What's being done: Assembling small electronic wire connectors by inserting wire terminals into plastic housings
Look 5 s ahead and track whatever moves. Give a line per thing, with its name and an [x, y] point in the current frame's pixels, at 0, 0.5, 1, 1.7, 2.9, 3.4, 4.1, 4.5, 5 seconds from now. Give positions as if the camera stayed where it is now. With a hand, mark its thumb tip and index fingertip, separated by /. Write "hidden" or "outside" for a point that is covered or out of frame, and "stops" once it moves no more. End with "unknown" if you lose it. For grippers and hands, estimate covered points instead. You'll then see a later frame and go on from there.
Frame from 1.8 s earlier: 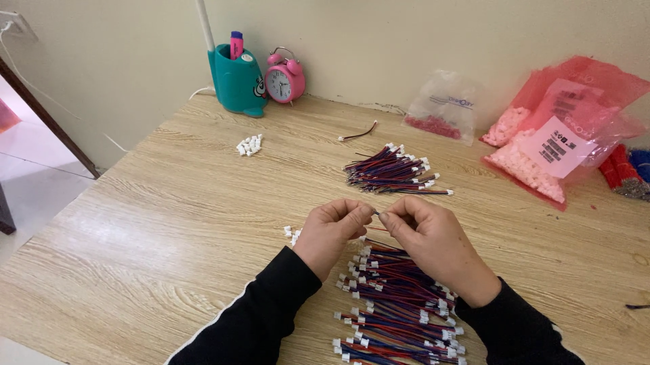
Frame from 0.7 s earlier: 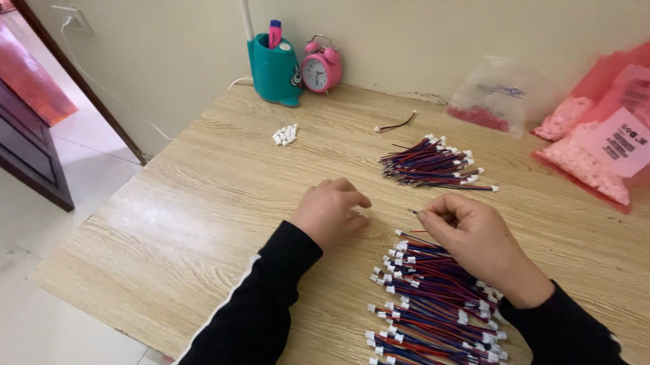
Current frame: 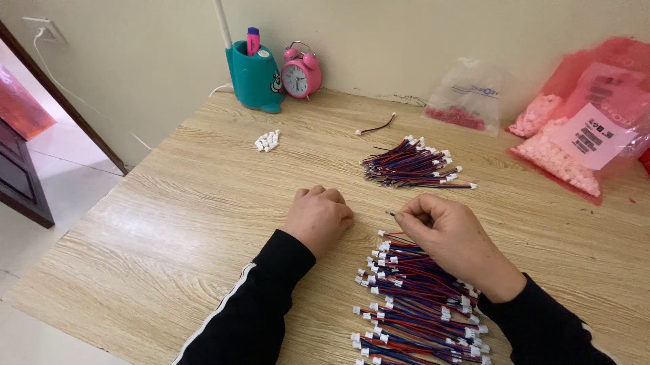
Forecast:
small white connector housing: hidden hidden [374, 200] [385, 209] [389, 215] [389, 217] [390, 213] [393, 214] hidden
left hand: [351, 224]/[347, 220] [362, 212]/[358, 207] [368, 197]/[379, 192] [377, 205]/[385, 202] [384, 211]/[389, 206] [385, 215]/[390, 208] [385, 212]/[389, 207] [386, 214]/[390, 212] [365, 200]/[365, 191]

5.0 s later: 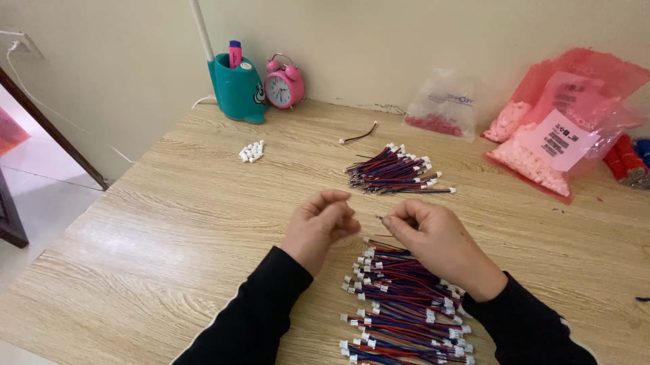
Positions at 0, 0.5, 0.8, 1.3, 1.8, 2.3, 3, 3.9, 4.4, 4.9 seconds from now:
left hand: [349, 207]/[349, 199] [371, 221]/[373, 220] [369, 217]/[371, 218] [369, 218]/[372, 220] [369, 219]/[372, 219] [362, 213]/[366, 211] [372, 221]/[371, 220] [362, 217]/[366, 213] stops

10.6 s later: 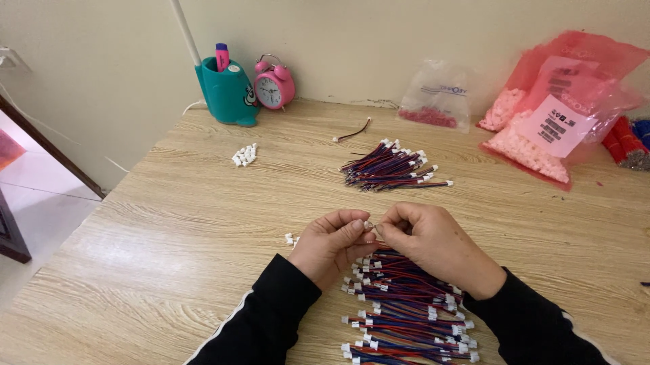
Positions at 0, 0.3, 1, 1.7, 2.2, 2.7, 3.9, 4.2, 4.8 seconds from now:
right hand: [379, 228]/[381, 233] [378, 227]/[380, 233] [378, 229]/[383, 233] [380, 228]/[382, 233] [379, 230]/[381, 234] [381, 228]/[382, 235] [378, 224]/[377, 229] [369, 233]/[367, 234] [375, 225]/[382, 233]

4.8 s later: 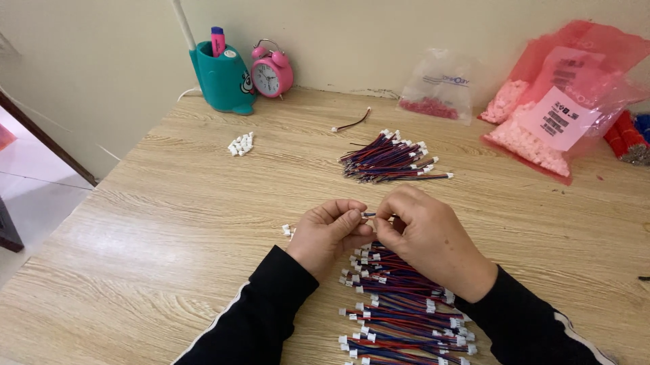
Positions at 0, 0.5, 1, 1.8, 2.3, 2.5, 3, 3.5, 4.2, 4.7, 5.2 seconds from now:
red, blue and black wire lead: [372, 216] [372, 216] [371, 217] [398, 237] [398, 237] [398, 237] hidden hidden hidden hidden hidden
red, blue and black wire lead: [425, 176] [425, 176] [425, 176] [422, 177] [449, 160] [404, 179] [384, 220] [383, 215] [376, 228] [377, 217] [376, 214]
left hand: [358, 213]/[363, 209] [358, 212]/[363, 208] [362, 214]/[367, 211] [378, 231]/[382, 226] [370, 217]/[372, 205] [369, 212]/[358, 181] [386, 226]/[391, 214] [369, 216]/[375, 220] [370, 225]/[372, 225] [366, 213]/[369, 214] [367, 213]/[368, 214]
right hand: [375, 218]/[382, 226] [378, 216]/[381, 225] [369, 221]/[372, 226] [439, 179]/[447, 181] [477, 125]/[487, 153] [431, 176]/[427, 175] [385, 215]/[382, 204] [395, 209]/[393, 197] [379, 224]/[376, 225] [389, 220]/[385, 223] [384, 212]/[375, 205]

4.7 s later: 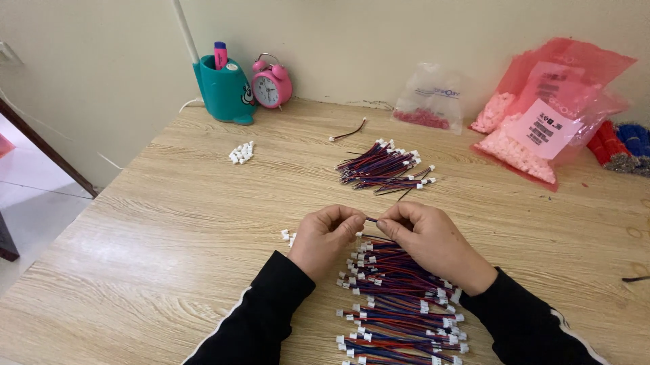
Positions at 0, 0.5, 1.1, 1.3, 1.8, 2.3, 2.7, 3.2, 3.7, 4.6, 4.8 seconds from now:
left hand: [362, 218]/[364, 218] [362, 217]/[364, 218] [361, 218]/[366, 221] [362, 217]/[366, 219] [363, 217]/[368, 218] [366, 221]/[367, 221] [364, 221]/[365, 220] [325, 238]/[327, 223] [341, 224]/[340, 220] [361, 221]/[368, 220] [361, 221]/[368, 220]
right hand: [383, 224]/[379, 226] [378, 215]/[370, 209] [378, 221]/[373, 225] [377, 220]/[374, 225] [380, 223]/[380, 225] [379, 226]/[377, 227] [379, 224]/[378, 224] [380, 230]/[378, 231] [380, 228]/[378, 230] [380, 231]/[381, 234] [380, 230]/[381, 234]

